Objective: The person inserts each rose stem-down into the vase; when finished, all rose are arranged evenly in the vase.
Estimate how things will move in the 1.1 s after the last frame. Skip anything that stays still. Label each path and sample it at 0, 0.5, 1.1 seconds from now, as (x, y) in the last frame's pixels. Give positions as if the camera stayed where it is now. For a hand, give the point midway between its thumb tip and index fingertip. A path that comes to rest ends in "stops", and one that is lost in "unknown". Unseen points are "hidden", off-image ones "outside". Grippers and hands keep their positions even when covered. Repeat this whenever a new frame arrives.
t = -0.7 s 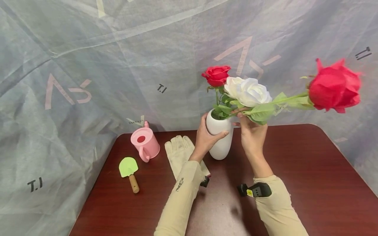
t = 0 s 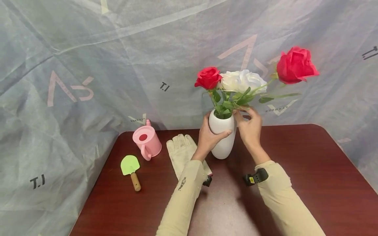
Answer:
long-stemmed red rose: (294, 67) (267, 46) (269, 46)

